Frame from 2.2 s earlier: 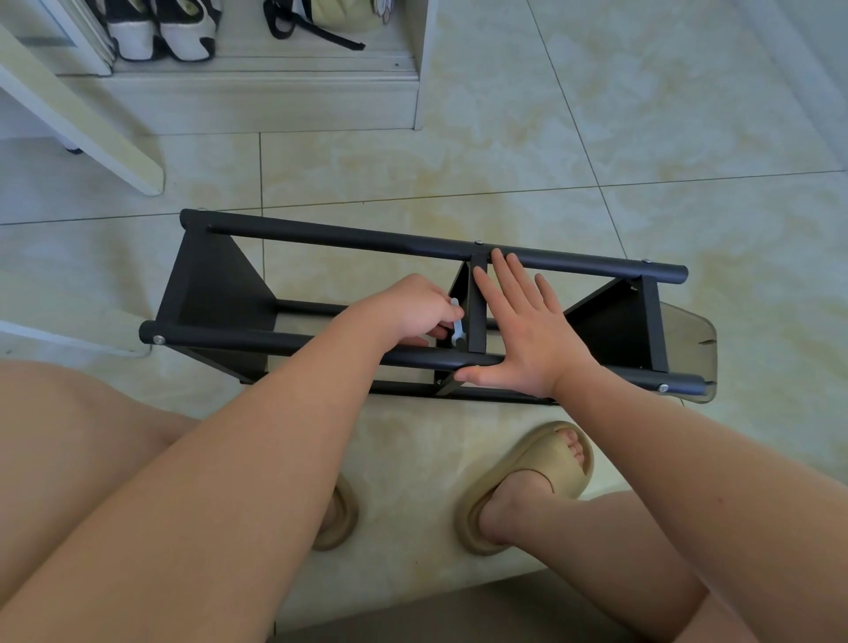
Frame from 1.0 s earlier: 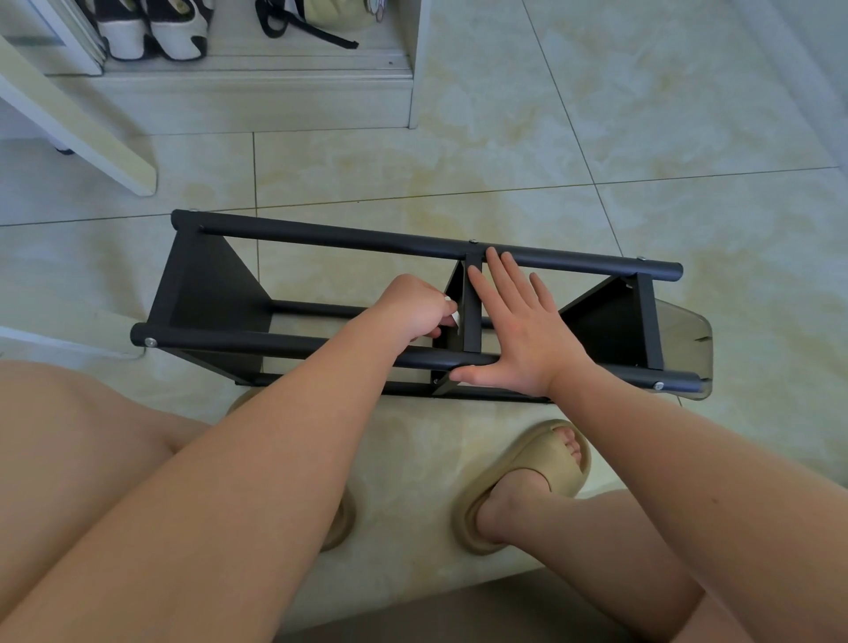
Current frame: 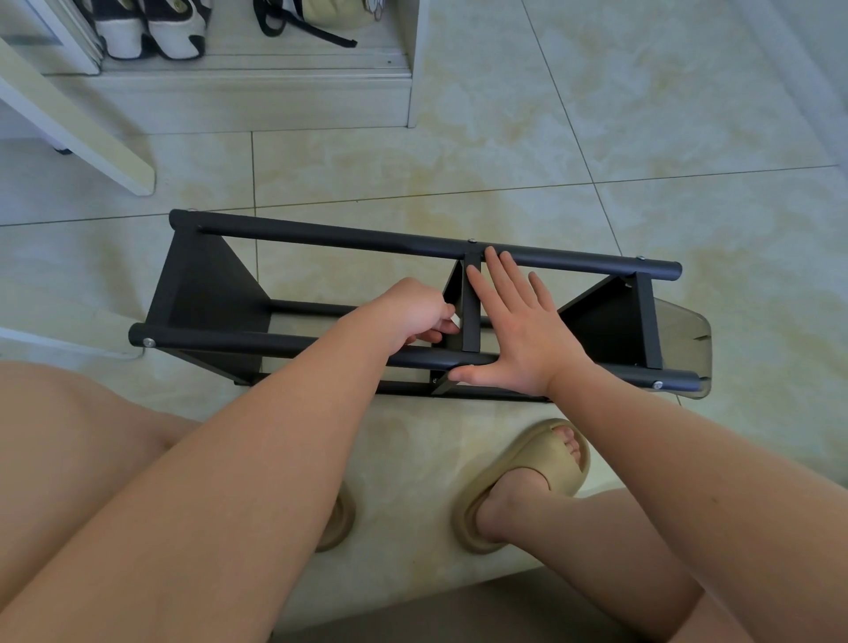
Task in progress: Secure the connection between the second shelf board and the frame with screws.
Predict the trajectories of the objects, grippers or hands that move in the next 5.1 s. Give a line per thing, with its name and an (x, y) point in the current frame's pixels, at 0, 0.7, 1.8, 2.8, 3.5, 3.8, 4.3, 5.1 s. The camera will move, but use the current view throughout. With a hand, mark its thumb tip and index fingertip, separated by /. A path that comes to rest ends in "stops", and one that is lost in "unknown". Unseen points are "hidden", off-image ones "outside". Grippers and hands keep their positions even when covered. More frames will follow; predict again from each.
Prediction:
black three-tier shelf rack: (470, 316) (470, 316) (465, 318) (451, 262) (402, 217) (402, 226) (394, 221) (394, 225)
small silver wrench: (453, 320) (450, 329) (431, 296) (408, 184) (369, 234) (377, 272) (392, 274) (397, 267)
left hand: (448, 302)/(449, 314) (440, 324)/(448, 331) (398, 298)/(407, 307) (383, 186)/(388, 188) (345, 236)/(349, 234) (353, 270)/(356, 269) (381, 275)/(385, 274) (395, 262)/(398, 267)
right hand: (447, 370)/(474, 263) (446, 371)/(473, 263) (450, 378)/(474, 264) (455, 199)/(477, 220) (415, 264)/(426, 260) (416, 299)/(430, 288) (384, 294)/(391, 222) (387, 299)/(397, 224)

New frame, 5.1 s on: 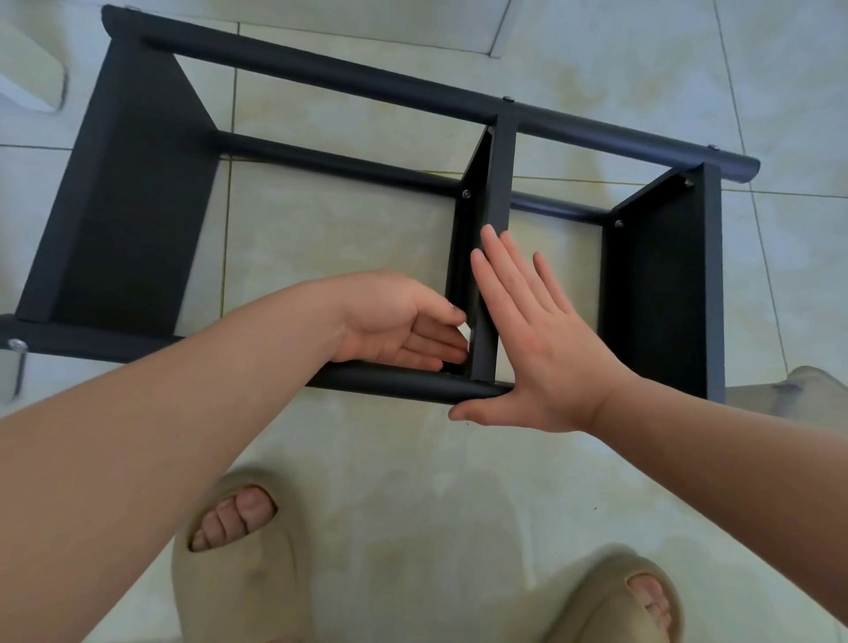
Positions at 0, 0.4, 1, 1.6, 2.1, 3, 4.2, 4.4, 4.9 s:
small silver wrench: (464, 329) (466, 304) (463, 310) (459, 327) (456, 344) (450, 350) (465, 310) (467, 320) (461, 328)
left hand: (462, 320)/(466, 329) (477, 307)/(470, 308) (472, 311)/(469, 315) (458, 321)/(462, 332) (444, 340)/(451, 349) (437, 351)/(444, 347) (467, 306)/(468, 310) (467, 307)/(467, 318) (458, 314)/(463, 327)

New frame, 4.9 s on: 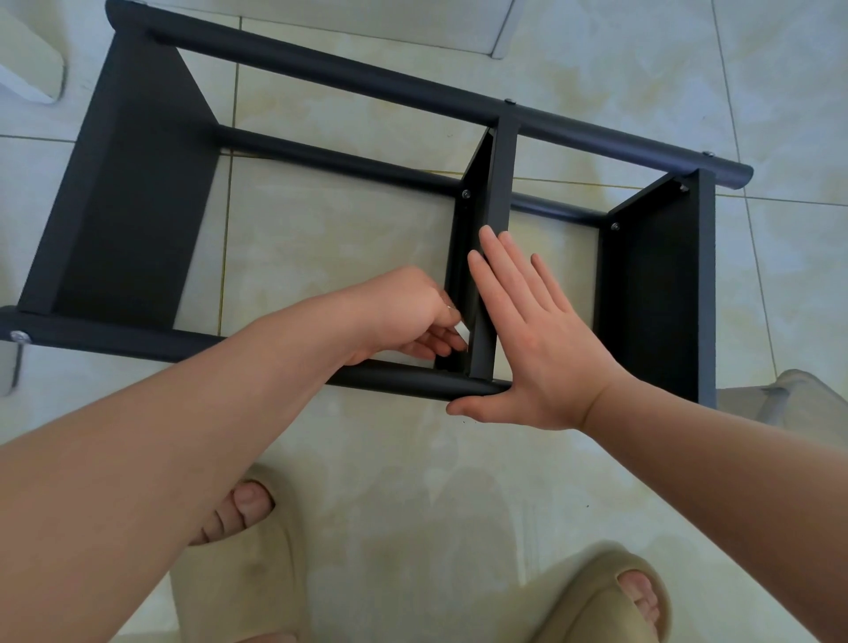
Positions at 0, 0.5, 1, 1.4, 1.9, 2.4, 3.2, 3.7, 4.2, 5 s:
small silver wrench: (460, 327) (453, 342) (452, 357) (451, 345) (461, 303) (463, 307) (459, 323) (455, 339) (453, 351) (446, 170)
left hand: (457, 313)/(462, 327) (438, 334)/(447, 347) (439, 363)/(442, 369) (440, 333)/(449, 335) (467, 307)/(470, 308) (470, 311)/(470, 311) (459, 314)/(461, 326) (441, 329)/(448, 343) (439, 351)/(446, 363) (416, 162)/(419, 179)
right hand: (441, 399)/(475, 252) (441, 399)/(477, 253) (444, 399)/(477, 252) (442, 399)/(476, 252) (441, 399)/(476, 252) (441, 399)/(476, 252) (440, 400)/(474, 253) (441, 399)/(475, 252) (442, 400)/(475, 254) (509, 249)/(524, 159)

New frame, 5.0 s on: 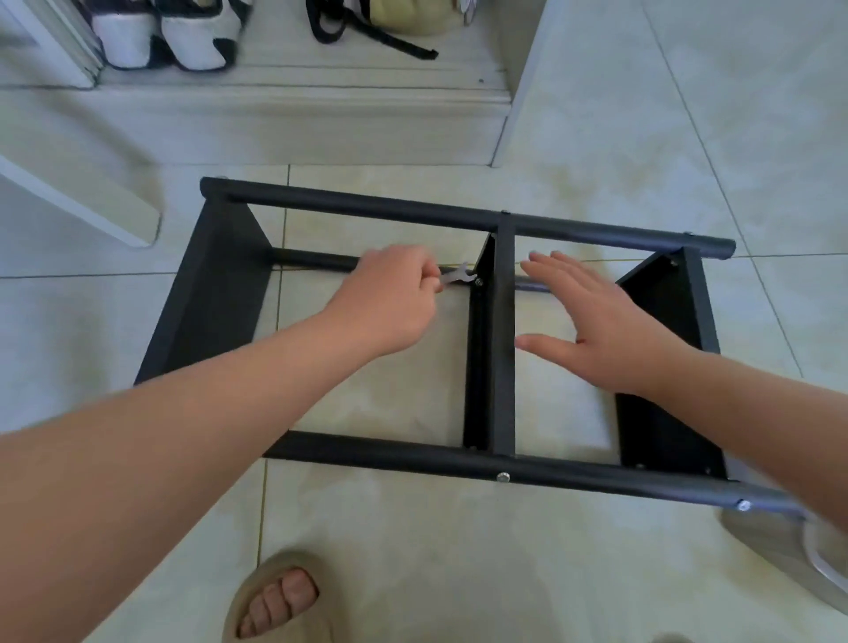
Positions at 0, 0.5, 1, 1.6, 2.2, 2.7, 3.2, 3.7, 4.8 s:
black three-tier shelf rack: (490, 347) (491, 354) (521, 348) (549, 566) outside outside outside outside outside
small silver wrench: (456, 276) (480, 194) (522, 187) (512, 509) outside outside outside outside (653, 616)
left hand: (430, 272)/(434, 284) (451, 193)/(454, 196) (456, 202)/(475, 191) (425, 538)/(449, 508) outside outside outside (639, 633)/(632, 635) (659, 605)/(648, 588)
right hand: (515, 337)/(521, 259) (539, 231)/(536, 219) (614, 277)/(610, 245) outside/(626, 576) outside/(829, 635) outside/(681, 540) outside/(702, 556) outside/(693, 554) outside/(690, 543)

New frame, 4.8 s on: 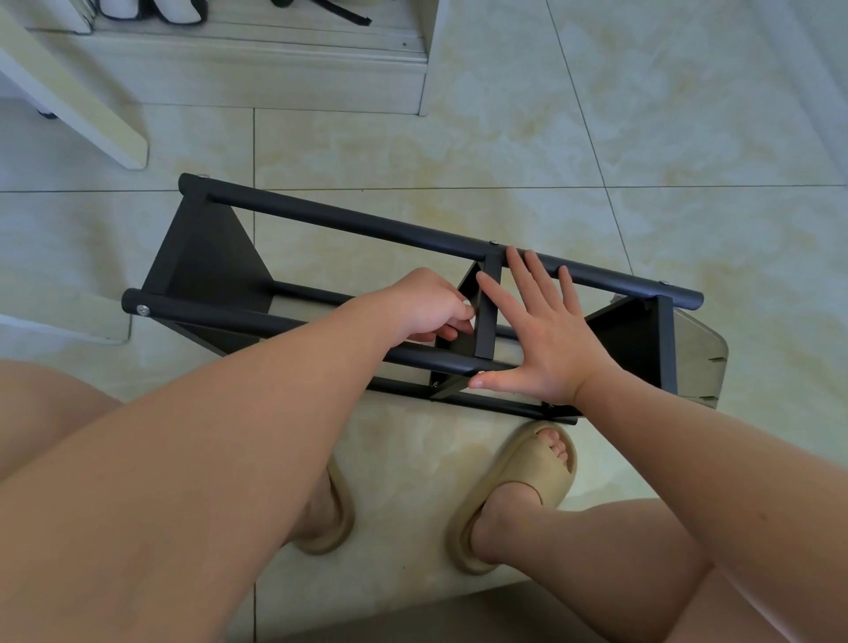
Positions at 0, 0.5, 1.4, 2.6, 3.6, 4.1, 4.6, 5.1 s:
small silver wrench: (470, 316) (467, 321) (461, 337) (471, 321) (470, 318) (467, 323) (463, 330) (462, 338)
left hand: (470, 305)/(471, 307) (463, 308)/(467, 322) (446, 330)/(457, 344) (470, 312)/(470, 316) (464, 307)/(466, 315) (457, 311)/(463, 319) (442, 325)/(460, 330) (442, 336)/(454, 348)

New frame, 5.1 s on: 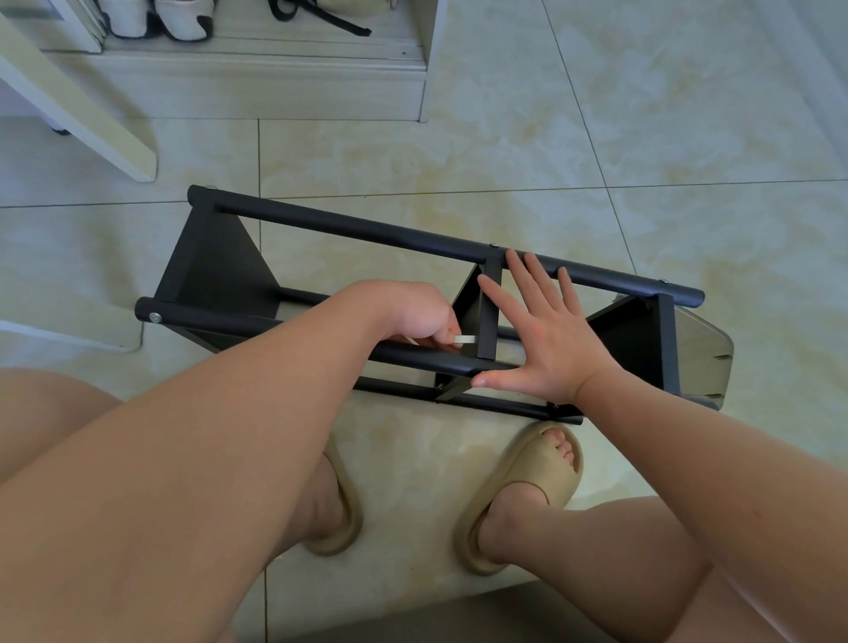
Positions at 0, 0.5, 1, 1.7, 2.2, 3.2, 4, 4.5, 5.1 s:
small silver wrench: (464, 339) (455, 336) (471, 315) (474, 317) (472, 322) (466, 336) (451, 335) (470, 329) (472, 316)
left hand: (444, 338)/(457, 349) (438, 330)/(445, 335) (467, 300)/(467, 307) (473, 297)/(474, 302) (470, 313)/(468, 323) (454, 333)/(461, 345) (438, 331)/(444, 335) (465, 315)/(470, 317) (468, 301)/(471, 306)

